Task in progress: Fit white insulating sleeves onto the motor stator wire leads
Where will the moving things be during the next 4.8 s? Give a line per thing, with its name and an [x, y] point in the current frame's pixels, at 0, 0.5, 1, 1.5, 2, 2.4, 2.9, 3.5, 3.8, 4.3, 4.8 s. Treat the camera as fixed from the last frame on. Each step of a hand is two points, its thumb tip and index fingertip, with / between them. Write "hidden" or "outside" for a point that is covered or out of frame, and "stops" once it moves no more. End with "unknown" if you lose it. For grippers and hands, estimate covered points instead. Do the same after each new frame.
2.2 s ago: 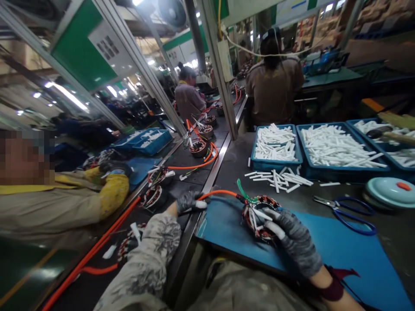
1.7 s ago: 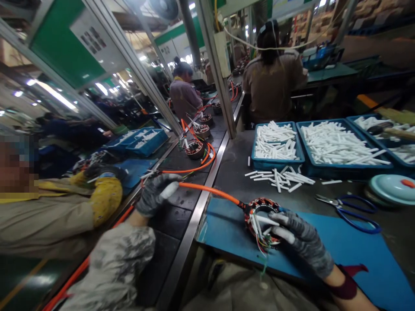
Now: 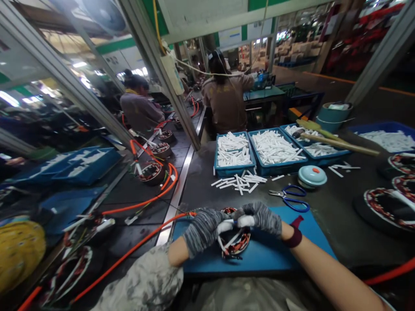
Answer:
copper-wound stator with orange cable: [233, 233] [229, 237] [229, 242] [234, 240] [225, 227] [222, 225] [226, 224] stops
white insulating sleeve: hidden hidden hidden hidden hidden hidden [260, 193] [255, 216] [254, 219] [252, 222] [251, 223]
right hand: [236, 222]/[230, 222] [226, 222]/[234, 233] [231, 233]/[230, 242] [250, 228]/[248, 227] [245, 209]/[249, 207] [253, 184]/[255, 178] [259, 198]/[255, 191] [259, 215]/[256, 215] [253, 224]/[247, 220] [250, 223]/[249, 221] [246, 224]/[247, 228]

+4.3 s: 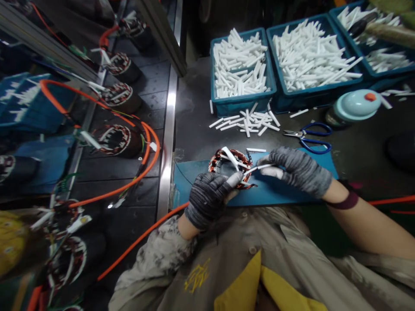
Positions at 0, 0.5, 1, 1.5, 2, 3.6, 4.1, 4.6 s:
copper-wound stator with orange cable: [230, 170] [234, 172] [236, 174] [239, 172] [242, 178] [78, 254] outside outside
copper-wound stator with orange cable: [70, 261] [70, 261] [70, 261] [70, 261] [70, 261] [70, 261] [70, 197] [107, 212]
white insulating sleeve: [256, 150] [256, 150] [255, 151] [272, 185] [254, 189] hidden hidden hidden
left hand: [236, 188]/[240, 175] [236, 187]/[241, 173] [240, 186]/[242, 172] [236, 184]/[239, 176] [240, 190]/[241, 176] [127, 223]/[119, 215] [114, 188]/[84, 193] [132, 199]/[131, 193]
right hand: [260, 170]/[255, 166] [255, 172]/[253, 172] [254, 150]/[256, 150] [272, 184]/[265, 177] [259, 186]/[252, 196] [270, 179]/[265, 175] [271, 179]/[267, 174] [268, 180]/[264, 175]

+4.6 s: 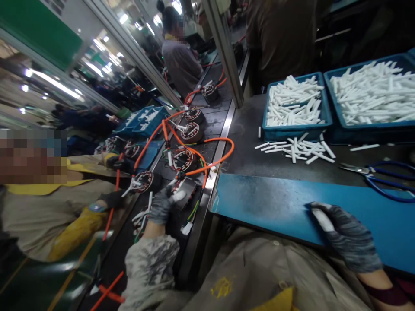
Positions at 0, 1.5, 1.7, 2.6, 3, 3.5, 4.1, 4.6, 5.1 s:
copper-wound stator with orange cable: [184, 188] [270, 194] [273, 194] [273, 196] [279, 195] [276, 185] stops
white insulating sleeve: hidden hidden hidden hidden hidden hidden [319, 183] [305, 186] [294, 191]
left hand: [189, 188]/[186, 185] [254, 183]/[264, 171] [279, 191]/[278, 181] [271, 194]/[269, 193] [289, 201]/[283, 192] [257, 196]/[264, 188] [260, 203]/[270, 195] [265, 203]/[271, 193] [268, 202]/[274, 194]
right hand: [314, 212]/[309, 206] [282, 187]/[276, 179] [283, 189]/[282, 184] [264, 193]/[276, 197] [298, 198]/[295, 193] [294, 181]/[293, 174] [323, 183]/[325, 179] [302, 193]/[293, 188] [291, 190]/[295, 204]

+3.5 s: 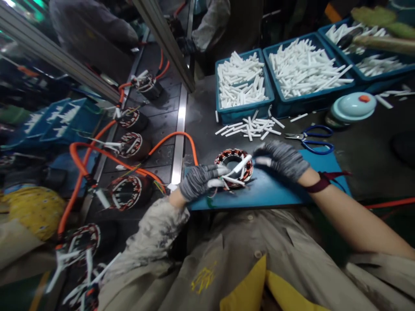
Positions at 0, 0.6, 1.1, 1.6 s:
white insulating sleeve: hidden [271, 156] [261, 162] [254, 169]
left hand: [225, 183]/[230, 173] [228, 188]/[236, 178] [232, 188]/[236, 176] [235, 185]/[239, 176]
right hand: [254, 160]/[253, 153] [274, 156]/[275, 152] [259, 169]/[253, 166] [250, 169]/[257, 180]

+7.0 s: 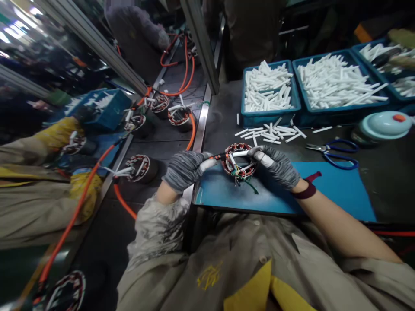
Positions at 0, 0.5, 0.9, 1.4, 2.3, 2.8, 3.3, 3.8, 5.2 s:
copper-wound stator with orange cable: [240, 162] [244, 172] [254, 180] [254, 182] [255, 186] [241, 171] [235, 169] stops
left hand: [213, 157]/[211, 154] [232, 224]/[238, 214] [264, 177]/[261, 163] [253, 175]/[251, 182] [269, 184]/[261, 174] [249, 191]/[240, 158] [231, 184]/[235, 173] [229, 182]/[236, 173] [232, 181]/[241, 171]
right hand: [254, 155]/[246, 154] [256, 185]/[248, 183] [277, 176]/[268, 166] [260, 178]/[256, 177] [275, 181]/[272, 175] [273, 154]/[273, 151] [269, 140]/[270, 140] [273, 166]/[269, 161] [266, 166]/[264, 160]

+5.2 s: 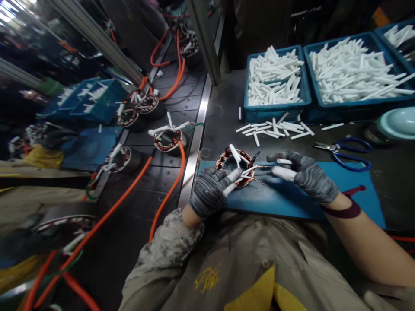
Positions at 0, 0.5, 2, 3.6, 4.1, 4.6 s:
copper-wound stator with orange cable: [169, 141] [169, 141] [169, 141] [169, 141] [169, 141] [157, 178]
copper-wound stator with orange cable: [235, 168] [235, 168] [236, 169] [237, 169] [213, 125] [212, 119]
white insulating sleeve: [283, 162] [278, 206] [282, 197] [259, 183] hidden hidden
left hand: [232, 182]/[242, 171] [233, 183]/[242, 171] [234, 181]/[240, 171] [240, 186]/[239, 165] [222, 126]/[214, 112] [176, 179]/[164, 169]
right hand: [269, 167]/[267, 160] [268, 190]/[262, 193] [275, 180]/[262, 182] [294, 182]/[282, 182] [291, 188]/[284, 184] [290, 191]/[283, 185]

